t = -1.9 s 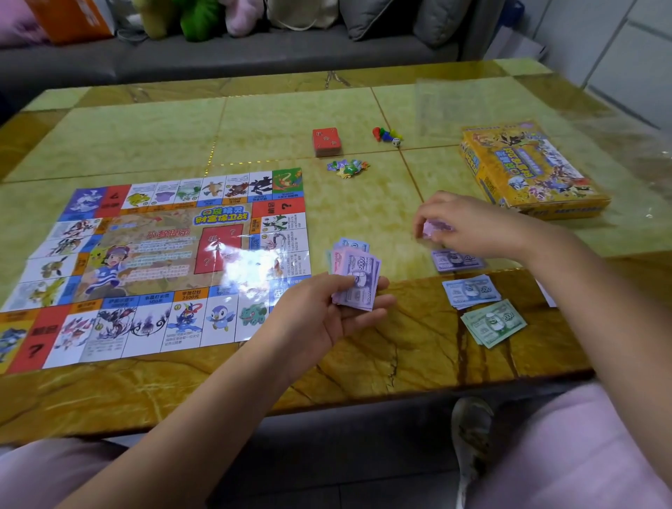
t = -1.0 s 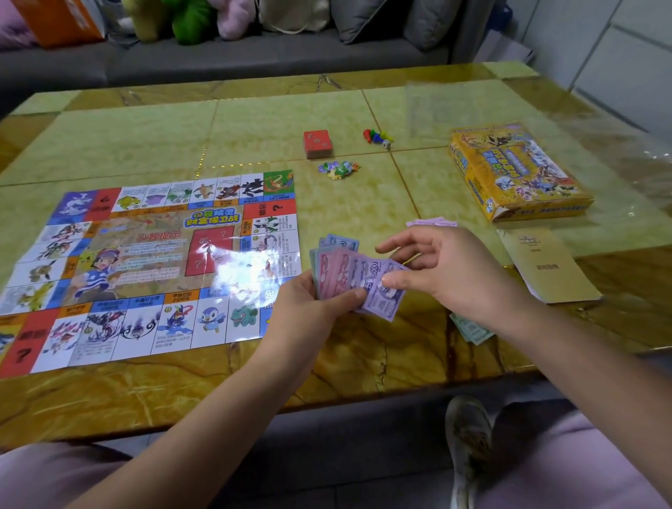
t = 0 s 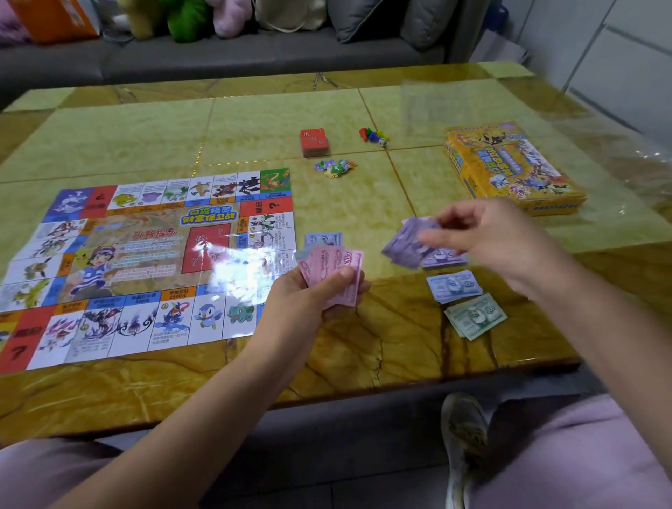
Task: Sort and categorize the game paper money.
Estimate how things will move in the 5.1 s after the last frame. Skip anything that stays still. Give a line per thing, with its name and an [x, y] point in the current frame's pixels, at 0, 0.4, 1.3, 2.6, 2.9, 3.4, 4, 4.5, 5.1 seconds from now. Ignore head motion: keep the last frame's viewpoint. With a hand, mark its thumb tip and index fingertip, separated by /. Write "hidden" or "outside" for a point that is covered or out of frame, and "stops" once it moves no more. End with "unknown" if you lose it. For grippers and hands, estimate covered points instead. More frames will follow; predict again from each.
stack of mixed play money: [332, 268] [332, 269] [331, 269] [330, 267] [330, 268] [330, 270] [340, 263] [338, 255] [332, 256]
purple play money bills: [412, 241] [441, 240] [437, 252] [432, 254] [433, 254] [438, 254] hidden hidden hidden
pink play money bills: [335, 275] [335, 276] [335, 277] [332, 275] [332, 276] [334, 278] [355, 283] [367, 289] [372, 291]
left hand: [351, 270]/[358, 269] [350, 270]/[356, 268] [351, 272]/[359, 272] [349, 270]/[357, 268] [349, 270]/[356, 268] [351, 273]/[359, 268] [360, 281]/[366, 271] [355, 283]/[370, 271] [350, 281]/[362, 273]
right hand: [416, 238]/[425, 230] [449, 235]/[456, 235] [450, 259]/[425, 243] [439, 262]/[404, 257] [437, 264]/[404, 255] [434, 265]/[409, 263] [391, 257]/[389, 239] [375, 279]/[373, 259] [380, 280]/[374, 267]

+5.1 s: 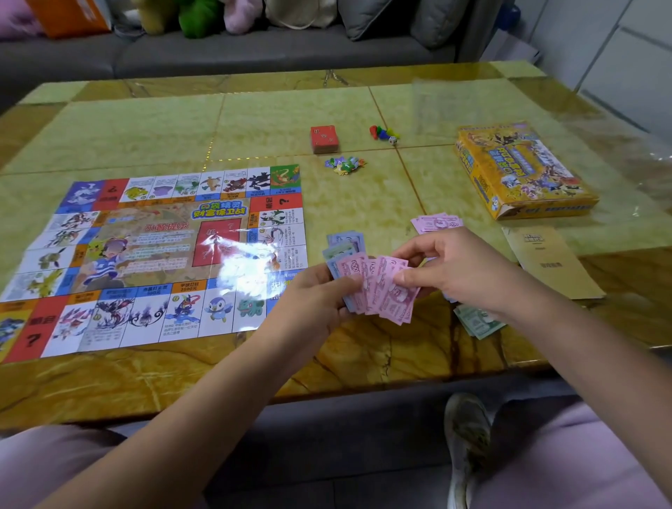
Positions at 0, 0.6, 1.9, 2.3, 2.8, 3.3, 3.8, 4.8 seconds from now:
stack of mixed play money: [342, 252] [337, 255] [324, 256] [330, 257] [327, 251] [329, 251] [327, 254] [335, 268]
pink play money bills: [382, 288] [379, 289] [369, 274] [365, 273] [432, 199] [438, 226] [435, 225] [427, 223]
blue play money bills: hidden hidden [322, 268] [328, 270] [327, 272] [329, 271] [327, 275] [335, 279]
left hand: [360, 277]/[372, 269] [360, 265]/[368, 265] [350, 255]/[346, 276] [350, 259]/[349, 276] [348, 249]/[350, 256] [348, 253]/[354, 258] [347, 255]/[353, 261] [350, 249]/[366, 264]
right hand: [390, 277]/[385, 263] [383, 279]/[375, 263] [368, 274]/[376, 271] [371, 270]/[363, 263] [437, 194]/[428, 189] [440, 213]/[433, 202] [448, 234]/[416, 210] [424, 230]/[409, 237]

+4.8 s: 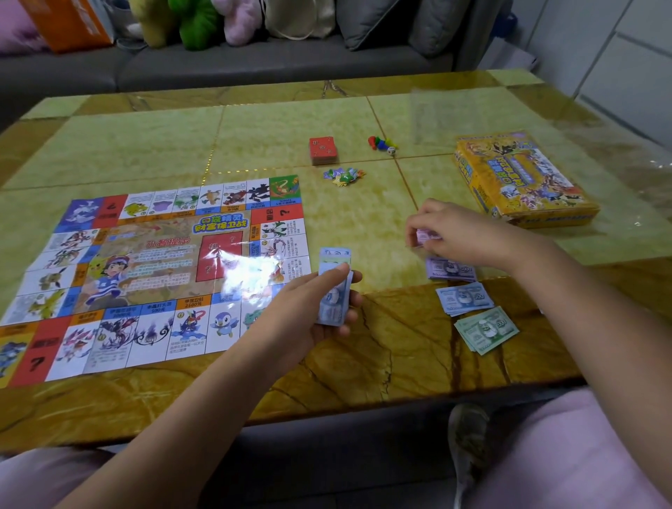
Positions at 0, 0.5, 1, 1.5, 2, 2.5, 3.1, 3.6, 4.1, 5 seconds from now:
stack of mixed play money: [334, 283] [338, 288] [344, 293] [357, 287] [345, 274] [333, 268] [311, 263] [327, 272] [332, 278] [343, 282]
blue play money bills: [334, 295] [337, 301] [344, 302] [377, 313] [385, 307] [389, 300] [379, 292] [367, 301] [369, 300] [371, 305]
green play money bills: hidden hidden hidden hidden hidden [338, 272] [311, 268] [326, 276] [331, 282] [342, 285]
left hand: [348, 264]/[365, 278] [355, 275]/[368, 284] [352, 280]/[378, 286] [388, 319]/[388, 303] [377, 300]/[378, 291] [361, 288]/[365, 281] [327, 268]/[339, 273] [355, 276]/[347, 299] [357, 281]/[349, 302] [359, 285]/[358, 312]
right hand: [424, 242]/[408, 249] [447, 266]/[437, 258] [441, 271]/[438, 268] [373, 308]/[386, 298] [383, 304]/[389, 283] [397, 303]/[394, 277] [386, 290]/[394, 287] [372, 301]/[380, 301] [369, 300]/[378, 296] [369, 308]/[358, 288]

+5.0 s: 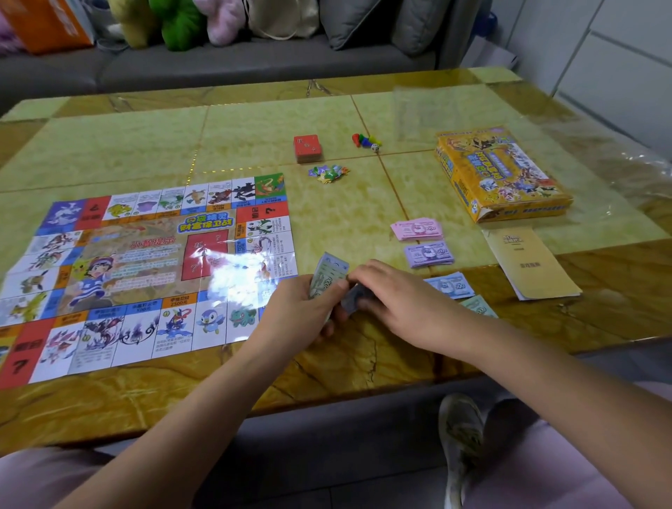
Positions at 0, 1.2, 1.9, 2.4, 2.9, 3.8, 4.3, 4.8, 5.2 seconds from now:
stack of mixed play money: [328, 275] [334, 276] [334, 277] [337, 281] [336, 279] [353, 284] [344, 274] [331, 266] [331, 268]
blue play money bills: [356, 297] [450, 262] [447, 284] [437, 284] [440, 286] hidden hidden hidden hidden
green play money bills: [327, 278] [332, 280] [332, 281] [334, 285] [334, 283] [365, 309] [365, 313] [371, 302] [368, 307]
left hand: [343, 277]/[343, 304] [354, 289]/[354, 292] [352, 291]/[353, 293] [356, 296]/[357, 295] [355, 294]/[355, 295] [370, 314]/[376, 301] [362, 301]/[369, 290] [341, 278]/[355, 280] [351, 292]/[356, 287]
right hand: [354, 300]/[343, 282] [452, 268]/[456, 256] [448, 289]/[444, 268] [433, 298]/[415, 287] [440, 295]/[405, 294] [371, 302]/[384, 280] [365, 305]/[368, 279] [375, 295]/[376, 276] [375, 301]/[377, 294]

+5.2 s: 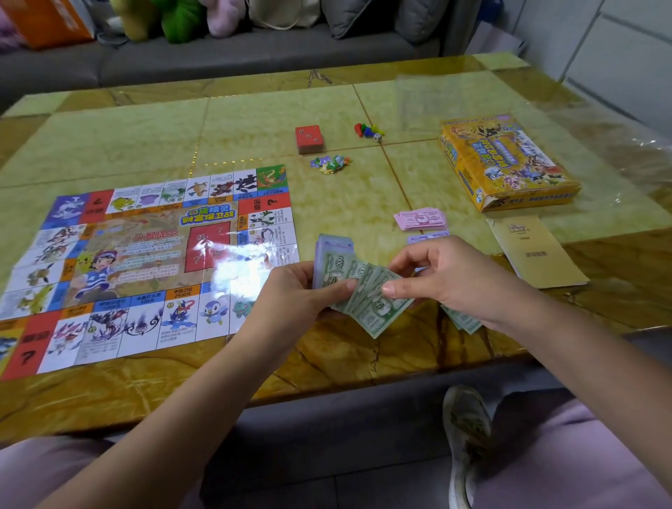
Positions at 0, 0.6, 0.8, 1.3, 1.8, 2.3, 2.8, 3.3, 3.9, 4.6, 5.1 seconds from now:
stack of mixed play money: [333, 258] [335, 262] [331, 263] [335, 265] [342, 284] [343, 287] [345, 287] [346, 287] [346, 289] [352, 291] [363, 287]
green play money bills: [371, 297] [374, 300] [375, 302] [376, 297] [484, 284] [477, 307] [481, 311] [480, 313] [480, 321] [464, 320] [469, 309]
blue play money bills: hidden hidden [337, 272] [339, 276] [344, 293] [345, 297] [345, 297] [346, 299] [346, 299] [354, 299] [374, 303]
left hand: [354, 282]/[358, 277] [349, 279]/[359, 276] [353, 282]/[357, 273] [355, 276]/[360, 271] [355, 284]/[363, 283] [356, 289]/[365, 286] [357, 288]/[365, 284] [359, 289]/[368, 286] [358, 290]/[366, 286] [358, 294]/[373, 290] [368, 304]/[383, 292]
right hand: [378, 291]/[380, 284] [380, 294]/[387, 289] [376, 294]/[379, 281] [379, 287]/[378, 283] [485, 280]/[484, 276] [479, 303]/[486, 277] [484, 324]/[457, 305] [480, 328]/[450, 305] [495, 325]/[440, 318] [457, 324]/[426, 310] [428, 283]/[435, 281]

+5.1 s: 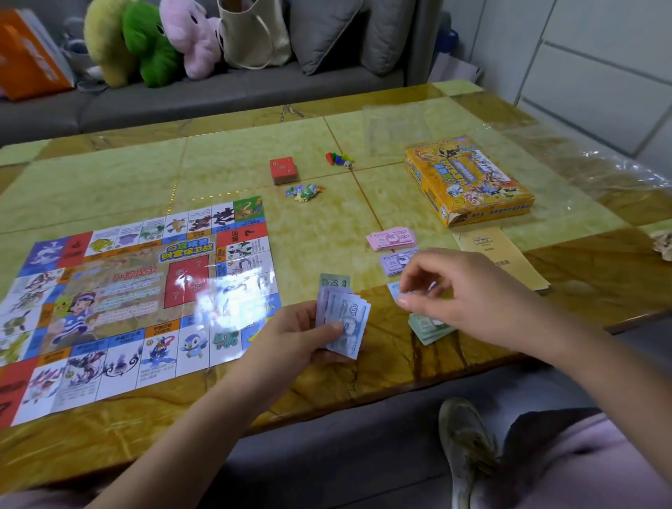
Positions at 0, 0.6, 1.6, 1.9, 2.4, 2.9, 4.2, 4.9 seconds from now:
stack of mixed play money: [336, 309] [314, 289] [296, 281] [299, 284] [302, 294] [311, 300] stops
blue play money bills: [348, 323] [347, 310] [343, 306] [340, 308] [405, 253] [411, 272] [418, 286] [418, 285]
left hand: [342, 325]/[356, 311] [323, 297]/[340, 297] [327, 299]/[329, 287] [329, 304]/[326, 286] [312, 289]/[323, 288] [321, 297]/[334, 298] stops
right hand: [394, 300]/[400, 297] [347, 310]/[346, 286] [345, 299]/[339, 282] [336, 293]/[335, 283] [410, 247]/[411, 238] [417, 266]/[424, 264] [415, 302]/[406, 272] [414, 295]/[402, 281]

